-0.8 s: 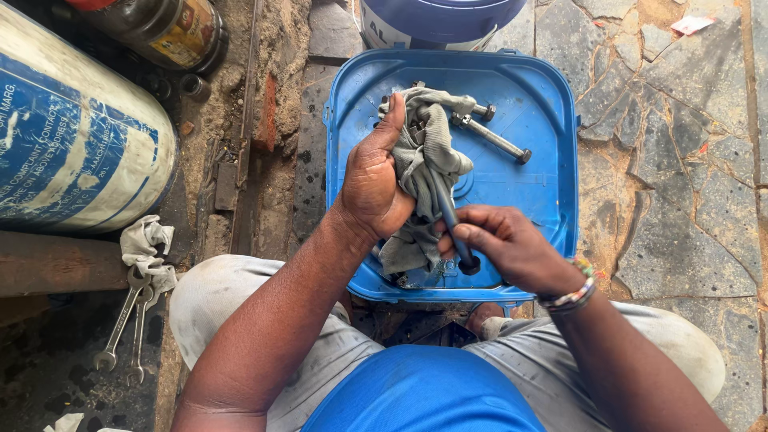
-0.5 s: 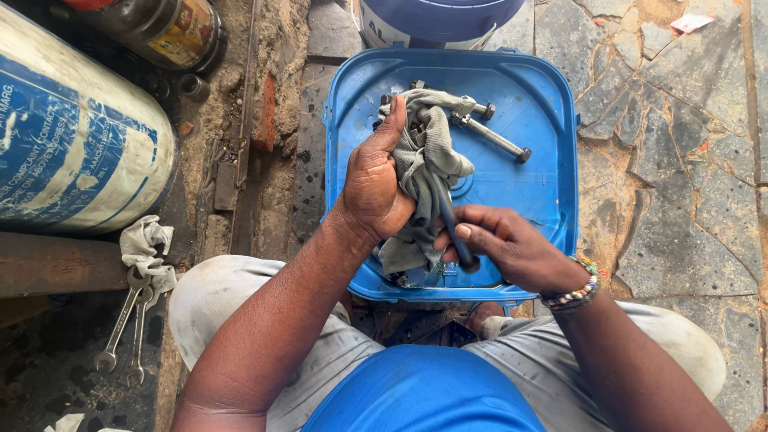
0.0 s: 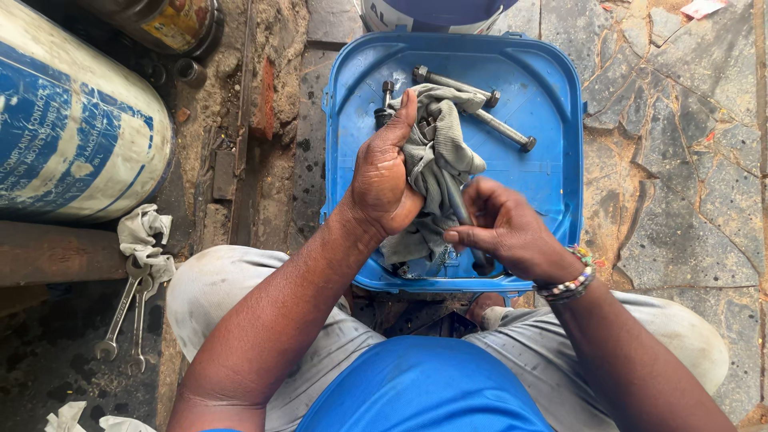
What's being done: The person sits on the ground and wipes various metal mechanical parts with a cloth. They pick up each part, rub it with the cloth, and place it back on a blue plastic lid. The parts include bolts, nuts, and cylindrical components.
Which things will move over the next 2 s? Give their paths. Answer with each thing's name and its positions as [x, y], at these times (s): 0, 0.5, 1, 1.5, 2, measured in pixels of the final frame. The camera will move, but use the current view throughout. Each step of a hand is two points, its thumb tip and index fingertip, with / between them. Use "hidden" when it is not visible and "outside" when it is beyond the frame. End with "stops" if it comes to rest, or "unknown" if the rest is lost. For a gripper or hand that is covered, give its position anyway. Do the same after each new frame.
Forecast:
grey cloth rag: [433, 160] [431, 161] [433, 159] [433, 163] [413, 154]
long dark metal bolt: [463, 218] [461, 220] [463, 210] [459, 219] [455, 240]
left hand: [403, 92]/[441, 101] [398, 93]/[436, 107] [404, 94]/[444, 108] [401, 96]/[440, 108] [370, 82]/[414, 101]
right hand: [449, 227]/[458, 216] [456, 226]/[454, 226] [452, 230]/[451, 224] [453, 228]/[453, 227] [460, 230]/[430, 251]

